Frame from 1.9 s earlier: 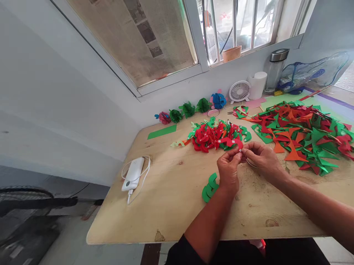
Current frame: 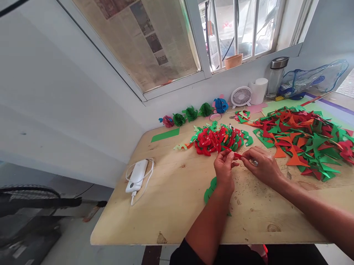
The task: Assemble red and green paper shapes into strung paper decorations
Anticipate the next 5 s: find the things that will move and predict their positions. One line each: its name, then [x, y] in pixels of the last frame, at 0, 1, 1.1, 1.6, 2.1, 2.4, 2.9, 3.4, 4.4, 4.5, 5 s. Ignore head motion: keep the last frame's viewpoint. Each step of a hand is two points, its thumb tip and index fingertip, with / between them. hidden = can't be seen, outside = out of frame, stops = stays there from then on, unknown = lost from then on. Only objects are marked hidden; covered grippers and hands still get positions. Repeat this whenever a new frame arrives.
red paper cutout: [234, 155] [235, 159] [234, 160] [253, 174] [261, 173] [261, 173] [261, 172] [262, 173] [248, 170] [247, 170] [250, 171]
left hand: [233, 151]/[231, 151] [233, 155]/[230, 151] [233, 155]/[230, 153] [256, 167]/[256, 171] [261, 179]/[266, 180] [259, 179]/[262, 181] [259, 178]/[265, 178] [260, 178]/[264, 180] [250, 162]/[250, 165] [250, 161]/[249, 164] [252, 161]/[247, 161]
right hand: [243, 158]/[245, 162] [242, 155]/[247, 164] [241, 156]/[246, 164] [260, 150]/[259, 152] [261, 152]/[259, 155] [259, 152]/[257, 154] [257, 152]/[258, 155] [257, 153]/[258, 156] [250, 150]/[252, 153] [247, 153]/[249, 157] [244, 156]/[247, 160]

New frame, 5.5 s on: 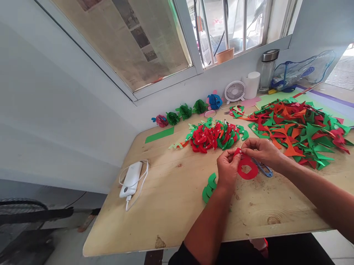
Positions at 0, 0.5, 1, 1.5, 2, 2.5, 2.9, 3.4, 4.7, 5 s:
red paper cutout: [247, 166] [248, 166] [245, 166] [246, 167] [247, 167] [247, 164] [248, 164] [250, 168] [246, 154] [246, 154]
left hand: [243, 152]/[240, 154] [244, 152]/[241, 154] [243, 153]/[241, 154] [242, 152]/[240, 155] [244, 152]/[242, 156] [236, 148]/[241, 153] [246, 154]/[244, 156] [251, 157]/[248, 162] [255, 166]/[243, 144] [252, 165]/[244, 143]
right hand: [240, 150]/[244, 154] [241, 150]/[244, 154] [241, 150]/[243, 155] [242, 147]/[243, 151] [240, 148]/[245, 156] [241, 149]/[244, 154] [240, 148]/[244, 155] [240, 148]/[245, 155] [243, 141]/[248, 149] [243, 141]/[249, 149]

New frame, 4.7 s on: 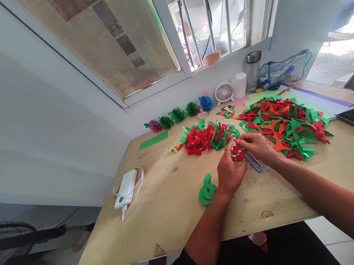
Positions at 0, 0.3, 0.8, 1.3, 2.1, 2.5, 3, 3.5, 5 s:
red paper cutout: [237, 152] [238, 152] [238, 152] [235, 149] [229, 147] [228, 148] [226, 151] [227, 151] [234, 151]
blue utility knife: [253, 161] [253, 161] [253, 161] [253, 161] [253, 161] [253, 161] [253, 161] [252, 162] [254, 143]
left hand: [247, 163]/[234, 143] [244, 162]/[234, 142] [242, 161]/[236, 142] [240, 158]/[232, 142] [231, 153]/[221, 143] [235, 152]/[232, 153] [232, 152]/[231, 153] [232, 153]/[231, 153] [242, 157]/[239, 156]
right hand: [234, 140]/[239, 147] [233, 139]/[240, 147] [234, 140]/[240, 147] [234, 138]/[240, 146] [232, 145]/[236, 151] [231, 147]/[234, 152] [243, 143]/[244, 144] [242, 153]/[241, 146] [255, 147]/[254, 146]

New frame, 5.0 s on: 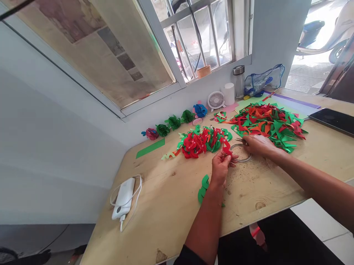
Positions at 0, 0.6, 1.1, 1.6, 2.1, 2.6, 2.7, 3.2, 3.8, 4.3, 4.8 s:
red paper cutout: [227, 150] [232, 154] [230, 152] [223, 148] [222, 146] [222, 147] [222, 147] [222, 147] [220, 147] [219, 146] [224, 148]
blue utility knife: [243, 141] [243, 136] [250, 126] [253, 131] [253, 135] [252, 135] [252, 135] [251, 134] [247, 131] [247, 129] [253, 125]
thin white tape roll: [240, 153] [236, 148] [235, 144] [232, 141] [232, 140] [232, 140] [232, 140] [233, 141] [231, 141] [230, 140] [233, 143]
left hand: [234, 155]/[232, 155] [237, 159]/[237, 158] [236, 156]/[235, 154] [231, 152]/[228, 152] [231, 151]/[228, 153] [231, 151]/[228, 152] [231, 151]/[228, 153] [230, 152]/[228, 153] [228, 151]/[226, 152] [227, 150]/[225, 152] [231, 152]/[228, 153]
right hand: [246, 147]/[245, 146] [242, 141]/[242, 142] [239, 133]/[242, 138] [241, 126]/[240, 137] [241, 130]/[239, 145] [239, 132]/[241, 146] [239, 132]/[241, 146] [239, 133]/[243, 145] [238, 132]/[244, 144] [239, 131]/[241, 141] [238, 134]/[242, 138]

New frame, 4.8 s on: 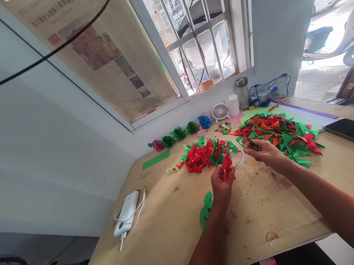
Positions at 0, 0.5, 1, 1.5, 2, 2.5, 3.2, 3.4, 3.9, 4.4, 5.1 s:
blue utility knife: [253, 145] [256, 145] [249, 152] [247, 156] [245, 159] [245, 157] [240, 162] stops
thin white tape roll: [237, 159] [237, 162] [237, 165] [237, 167] [235, 169] stops
right hand: [241, 150]/[247, 154] [242, 151]/[249, 154] [238, 158]/[243, 162] [237, 160]/[240, 163] [235, 161]/[239, 166] [237, 161]/[233, 153] [235, 168]/[227, 158] [234, 168]/[227, 156] [234, 167]/[226, 155] [234, 166]/[228, 157] [233, 166]/[229, 155]

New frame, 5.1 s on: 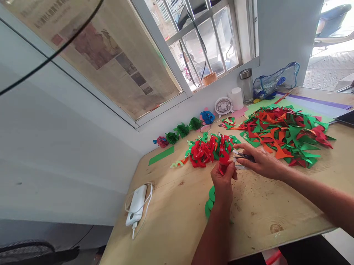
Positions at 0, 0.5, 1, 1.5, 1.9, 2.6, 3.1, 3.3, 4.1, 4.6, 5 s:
red paper cutout: [224, 160] [219, 160] [220, 161] [221, 162] [221, 162] [221, 161] [227, 158] [229, 159] [232, 162] [225, 162] [222, 162]
thin white tape roll: [240, 166] [239, 166] [237, 166] [237, 167] [237, 167] [240, 167] [241, 165] [242, 164] [238, 163] [235, 159] [236, 164]
left hand: [234, 163]/[233, 163] [230, 161]/[229, 161] [231, 162]/[230, 161] [232, 162]/[231, 161] [232, 162]/[231, 162] [231, 161]/[231, 162] [237, 163]/[237, 161] [240, 165]/[238, 163] [231, 162]/[229, 163] [226, 160]/[229, 153] [224, 160]/[225, 155]

